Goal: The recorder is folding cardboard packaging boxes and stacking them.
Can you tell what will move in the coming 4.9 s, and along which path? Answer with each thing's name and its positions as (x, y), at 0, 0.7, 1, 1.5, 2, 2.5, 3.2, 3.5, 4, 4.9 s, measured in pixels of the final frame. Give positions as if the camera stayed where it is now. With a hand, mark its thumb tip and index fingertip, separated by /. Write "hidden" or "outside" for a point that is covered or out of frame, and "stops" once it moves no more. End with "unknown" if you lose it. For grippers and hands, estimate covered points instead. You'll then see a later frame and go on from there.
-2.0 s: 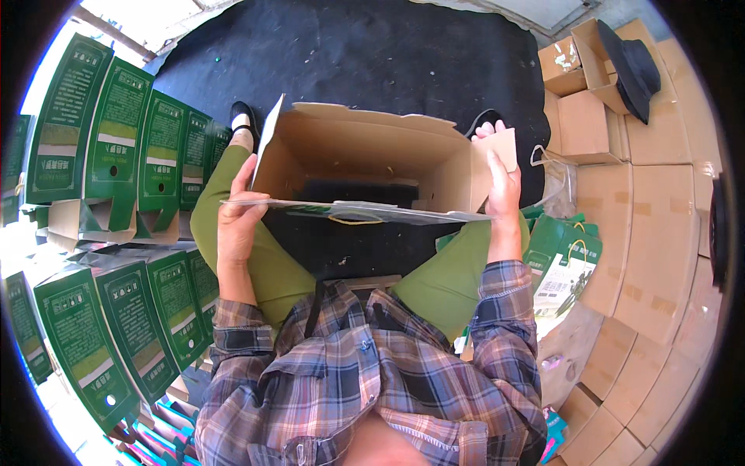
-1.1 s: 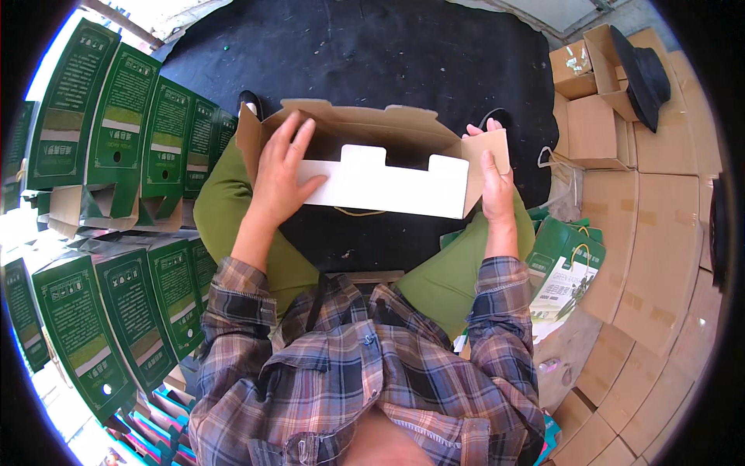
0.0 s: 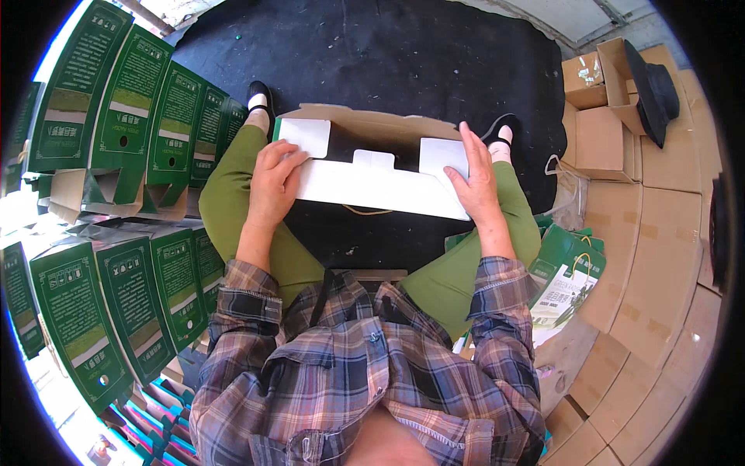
green and white radish gift box: (370, 163) (377, 173) (377, 177) (368, 208) (382, 161) (387, 147) (386, 166) stops
left hand: (295, 163)/(304, 151) (320, 159)/(296, 109) (318, 158)/(298, 121) (261, 132)/(277, 142) (279, 139)/(281, 126) (281, 143)/(294, 140) (300, 165)/(297, 140) (299, 166)/(302, 146) (308, 166)/(298, 143) (308, 172)/(303, 157)
right hand: (450, 164)/(459, 124) (439, 168)/(458, 137) (436, 167)/(456, 142) (473, 156)/(462, 166) (495, 149)/(474, 148) (479, 165)/(474, 158) (473, 171)/(473, 160) (469, 172)/(466, 161) (474, 172)/(470, 164) (460, 187)/(464, 170)

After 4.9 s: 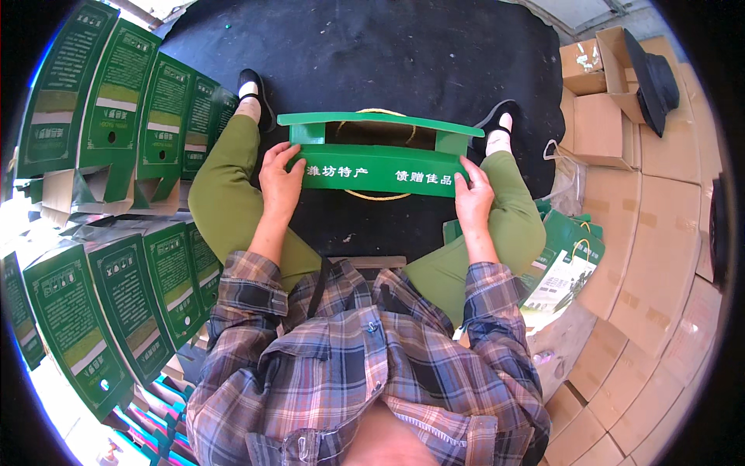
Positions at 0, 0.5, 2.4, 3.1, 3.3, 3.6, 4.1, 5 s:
green and white radish gift box: (380, 155) (378, 153) (401, 155) (360, 66) (259, 18) hidden hidden hidden
left hand: (302, 159)/(297, 145) (320, 187)/(322, 142) (359, 204)/(358, 161) (290, 164)/(243, 101) (33, 186)/(51, 128) unknown
right hand: (458, 173)/(462, 155) (432, 193)/(450, 152) (456, 175)/(466, 140) (506, 150)/(507, 140) (496, 148)/(496, 136) (481, 148)/(478, 138) (469, 151)/(467, 140) (465, 153)/(464, 143)

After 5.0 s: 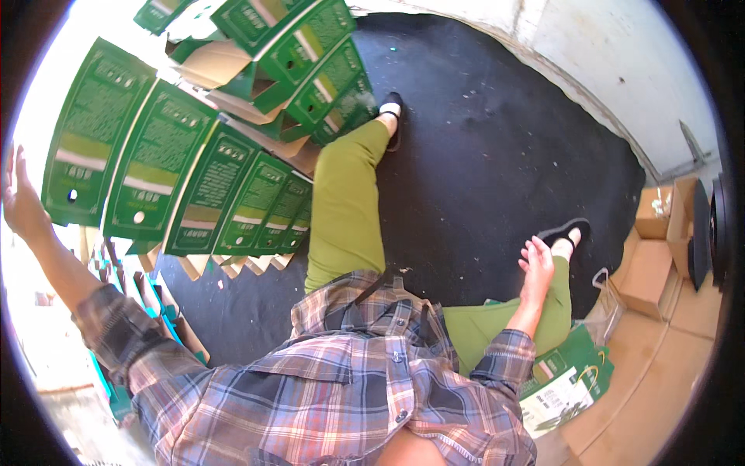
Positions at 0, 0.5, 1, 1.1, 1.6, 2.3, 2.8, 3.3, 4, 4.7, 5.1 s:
green and white radish gift box: (561, 384) (561, 384) (561, 384) (563, 390) (566, 395) (636, 349) (611, 195) (512, 164) (509, 188) (516, 200) (518, 190)
right hand: (531, 242)/(533, 235) (588, 308)/(593, 300) (507, 372)/(502, 364) (507, 381)/(503, 370) (518, 405)/(521, 392) (571, 361)/(569, 356) (538, 270)/(540, 261) (522, 263)/(528, 249) (563, 238)/(586, 234) (538, 227)/(595, 235) (558, 256)/(589, 231)

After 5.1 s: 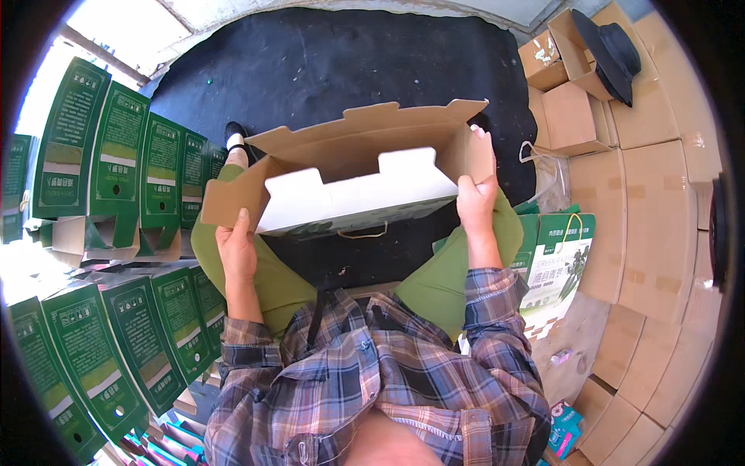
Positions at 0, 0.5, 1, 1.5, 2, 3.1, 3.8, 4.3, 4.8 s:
green and white radish gift box: (355, 172) (357, 176) (361, 195) (362, 202) (352, 191) (351, 180) (358, 204) (353, 166) (355, 170)
left hand: (242, 207)/(244, 193) (225, 199)/(214, 185) (259, 191)/(240, 147) (306, 237)/(287, 194) (278, 231)/(251, 198) (315, 226)/(308, 191) (249, 175)/(261, 173) (238, 180)/(251, 163) (249, 185)/(264, 180)
right hand: (467, 172)/(483, 129) (465, 182)/(484, 147) (461, 200)/(477, 168) (460, 194)/(474, 170) (445, 194)/(436, 174) (415, 211)/(418, 179) (450, 162)/(443, 161) (464, 151)/(448, 144) (448, 175)/(447, 168)

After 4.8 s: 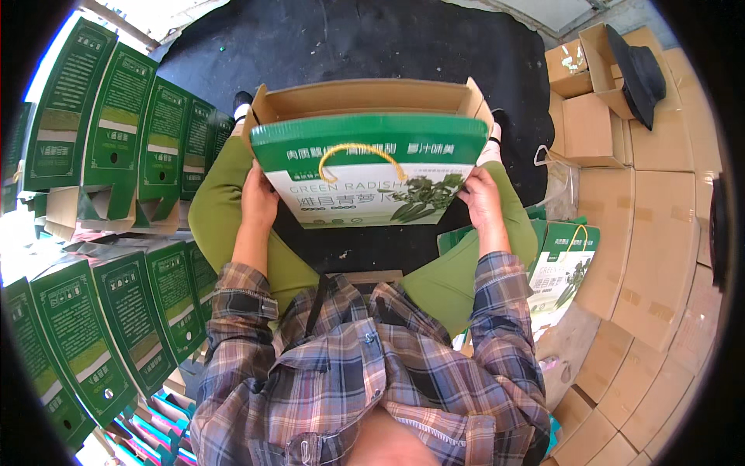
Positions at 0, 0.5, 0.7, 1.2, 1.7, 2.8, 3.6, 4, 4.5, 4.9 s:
green and white radish gift box: (369, 154) (367, 165) (367, 168) (369, 164) (370, 162) (368, 175) (368, 169) stops
left hand: (256, 159)/(272, 155) (269, 171)/(272, 166) (253, 169)/(260, 162) (288, 156)/(285, 133) (291, 161)/(285, 123) (285, 198)/(262, 167) (307, 202)/(296, 155) (308, 191)/(301, 151) (318, 198)/(319, 162) (316, 199)/(321, 160)
right hand: (464, 170)/(463, 162) (457, 186)/(457, 172) (469, 174)/(466, 170) (461, 158)/(464, 141) (461, 156)/(461, 130) (453, 195)/(469, 170) (448, 170)/(445, 160) (456, 160)/(451, 152) (430, 202)/(433, 160) (429, 199)/(431, 159)

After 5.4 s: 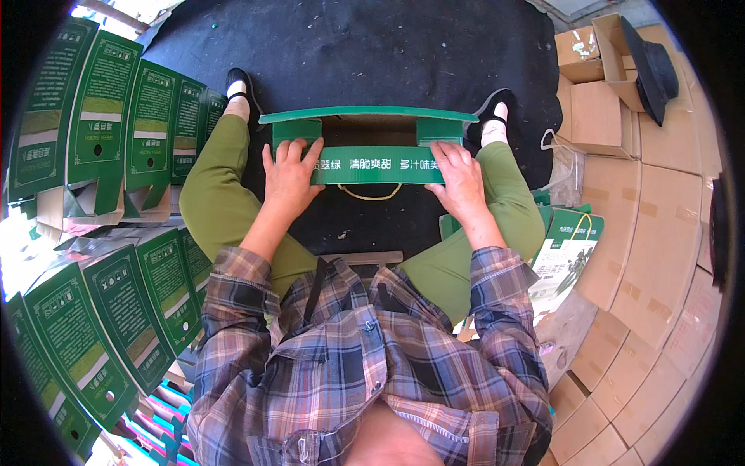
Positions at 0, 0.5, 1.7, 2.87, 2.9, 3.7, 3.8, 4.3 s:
green and white radish gift box: (369, 148) (391, 155) (345, 23) hidden hidden hidden hidden hidden
left hand: (317, 182)/(321, 139) (336, 197)/(337, 157) (277, 119)/(239, 71) unknown
right hand: (433, 182)/(434, 141) (446, 178)/(453, 142) (501, 145)/(503, 136) (452, 154)/(452, 143) (450, 154)/(450, 143) (449, 161)/(448, 150) (450, 163)/(448, 151) (433, 158)/(429, 146)

